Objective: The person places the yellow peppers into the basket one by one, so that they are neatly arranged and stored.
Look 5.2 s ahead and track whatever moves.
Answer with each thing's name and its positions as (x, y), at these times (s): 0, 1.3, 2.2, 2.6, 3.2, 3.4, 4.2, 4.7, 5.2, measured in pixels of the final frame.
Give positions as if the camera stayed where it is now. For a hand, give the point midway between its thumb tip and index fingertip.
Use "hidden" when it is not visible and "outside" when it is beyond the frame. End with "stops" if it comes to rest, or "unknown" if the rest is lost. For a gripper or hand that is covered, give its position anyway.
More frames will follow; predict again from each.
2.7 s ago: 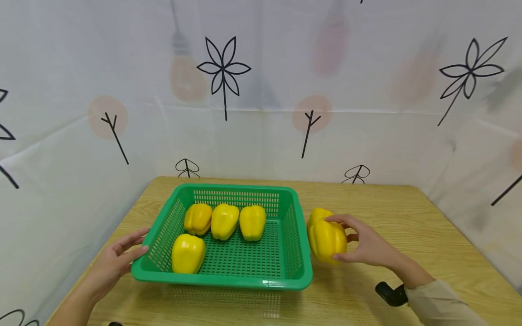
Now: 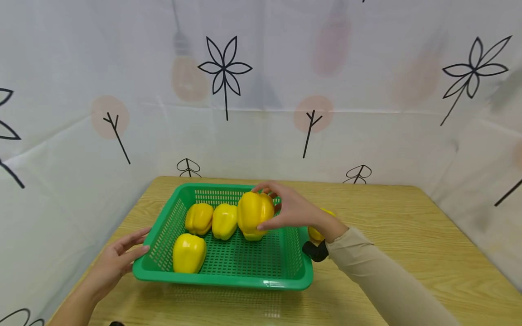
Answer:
yellow bell pepper: (255, 213) (222, 246) (219, 255) stops
right hand: (262, 210) (225, 244) (230, 245) (233, 230) (259, 222) (270, 220) (307, 215) (319, 218) (329, 221)

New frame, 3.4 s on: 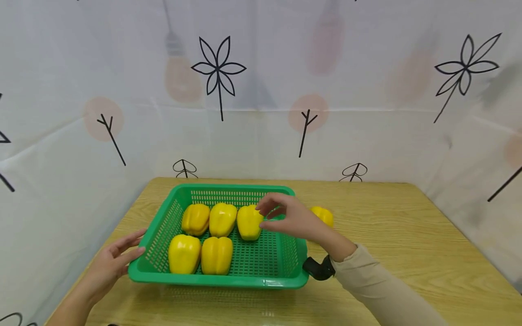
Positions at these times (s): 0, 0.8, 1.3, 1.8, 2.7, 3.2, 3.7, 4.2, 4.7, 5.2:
yellow bell pepper: (321, 218) (321, 218) (321, 218) (321, 218) (318, 223) (319, 224) (320, 224) (320, 211) (310, 204) (287, 201)
right hand: (265, 220) (302, 214) (314, 217) (324, 220) (328, 220) (330, 222) (332, 222) (335, 212) (328, 204) (304, 201)

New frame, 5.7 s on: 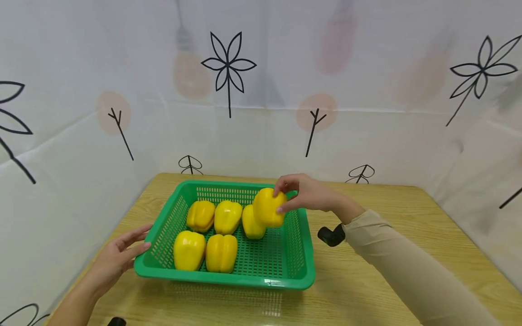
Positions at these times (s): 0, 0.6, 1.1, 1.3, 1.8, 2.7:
yellow bell pepper: (270, 207) (248, 225) (250, 245) (249, 251) stops
right hand: (282, 205) (256, 221) (258, 241) (258, 246) (263, 247) (285, 195)

